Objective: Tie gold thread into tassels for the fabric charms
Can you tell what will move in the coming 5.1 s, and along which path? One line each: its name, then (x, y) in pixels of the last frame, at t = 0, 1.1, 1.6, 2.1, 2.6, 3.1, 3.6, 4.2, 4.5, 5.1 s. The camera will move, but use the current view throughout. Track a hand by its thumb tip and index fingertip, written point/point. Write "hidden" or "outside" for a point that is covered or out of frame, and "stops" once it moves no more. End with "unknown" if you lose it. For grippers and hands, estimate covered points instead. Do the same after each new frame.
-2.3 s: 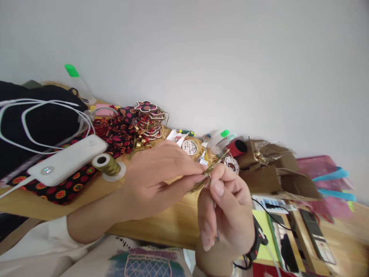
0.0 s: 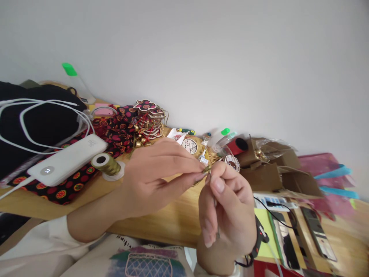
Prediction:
gold thread tassel: (205, 173) (202, 168) (202, 168) (202, 168) (203, 168) (203, 168) (202, 169) (193, 184) stops
left hand: (203, 174)/(204, 182) (196, 168)/(200, 176) (196, 168)/(199, 175) (196, 168)/(200, 174) (197, 169)/(201, 176) (196, 170)/(201, 181) (196, 170)/(202, 180) (195, 172)/(197, 183) (196, 172)/(198, 180) (197, 174)/(201, 182)
right hand: (213, 172)/(210, 186) (208, 174)/(209, 168) (209, 172)/(207, 168) (208, 172)/(207, 168) (209, 172)/(208, 167) (211, 171)/(208, 168) (216, 171)/(212, 169) (219, 175)/(214, 173) (216, 173)/(211, 174) (216, 174)/(209, 175)

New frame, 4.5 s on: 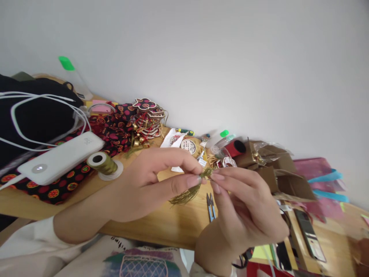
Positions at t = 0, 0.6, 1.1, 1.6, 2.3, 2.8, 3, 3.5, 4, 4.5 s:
gold thread tassel: (195, 188) (194, 189) (196, 185) (195, 187) (197, 181) (206, 177) (207, 177) (207, 177) (205, 175) (204, 174)
right hand: (217, 177)/(212, 178) (217, 178)/(211, 180) (218, 177)/(211, 177) (219, 177)/(213, 177) (221, 178)/(218, 174) (208, 180)/(211, 177) (209, 180)/(211, 177) (213, 178)/(213, 178) (225, 185)/(213, 177) (210, 180)/(210, 175)

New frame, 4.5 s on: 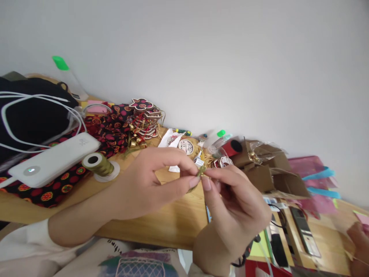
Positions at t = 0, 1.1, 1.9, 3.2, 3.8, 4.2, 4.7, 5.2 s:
gold thread tassel: (200, 173) (200, 171) (197, 177) (203, 177) (201, 181) (197, 187) (197, 182) (196, 181)
left hand: (196, 177)/(197, 184) (196, 174)/(205, 166) (193, 174)/(205, 178) (205, 174)/(206, 177) (205, 175)/(206, 186) (204, 175)/(205, 190) (202, 169)/(206, 186) (203, 171)/(208, 183)
right hand: (206, 179)/(206, 173) (205, 179)/(203, 176) (201, 178)/(198, 177) (208, 173)/(209, 175) (216, 173)/(213, 164) (206, 173)/(210, 170) (202, 173)/(205, 171) (206, 172)/(208, 171)

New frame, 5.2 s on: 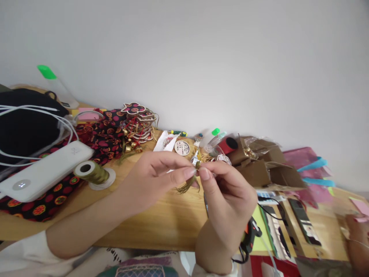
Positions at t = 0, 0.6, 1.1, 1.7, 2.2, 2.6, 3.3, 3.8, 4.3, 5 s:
gold thread tassel: (189, 182) (188, 180) (174, 178) (181, 194) (186, 193) (192, 198) (193, 200) stops
blue-handled thread snips: (206, 208) (206, 208) (206, 208) (220, 215) (236, 238) (235, 247) (236, 243) (237, 243) (239, 244) (236, 242)
thin metal needle: hidden (201, 169) (190, 181) (200, 202) stops
left hand: (196, 170)/(201, 182) (192, 167)/(192, 181) (178, 170)/(177, 177) (189, 190)/(182, 190) (189, 189)/(184, 193) (192, 195)/(190, 197) (192, 197)/(192, 201) stops
right hand: (198, 171)/(200, 170) (201, 170)/(202, 172) (192, 182)/(188, 184) (212, 217)/(209, 205) (213, 222)/(198, 218) (205, 223)/(184, 232) (206, 223)/(187, 232) stops

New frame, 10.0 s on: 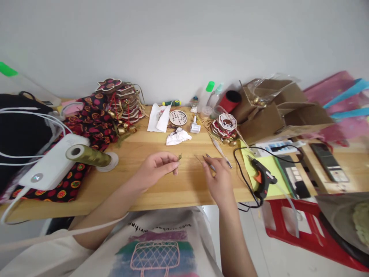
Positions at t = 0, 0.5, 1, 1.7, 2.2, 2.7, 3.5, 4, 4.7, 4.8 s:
gold thread tassel: (178, 160) (154, 158) (162, 164) (188, 167) (162, 173) stops
blue-handled thread snips: (212, 167) (220, 171) (220, 171) (220, 171) (220, 171) hidden hidden hidden hidden hidden
left hand: (183, 165)/(176, 166) (153, 162)/(153, 168) (155, 164)/(157, 169) (185, 169)/(186, 171) (151, 219)/(145, 227) (159, 224)/(164, 223) (220, 207)/(225, 200) (221, 210)/(230, 203) stops
right hand: (204, 163)/(201, 159) (153, 153)/(155, 160) (163, 155)/(165, 163) (191, 160)/(192, 168) (158, 155)/(163, 151) (192, 161)/(195, 157) (184, 161)/(189, 162) (183, 150)/(177, 149) stops

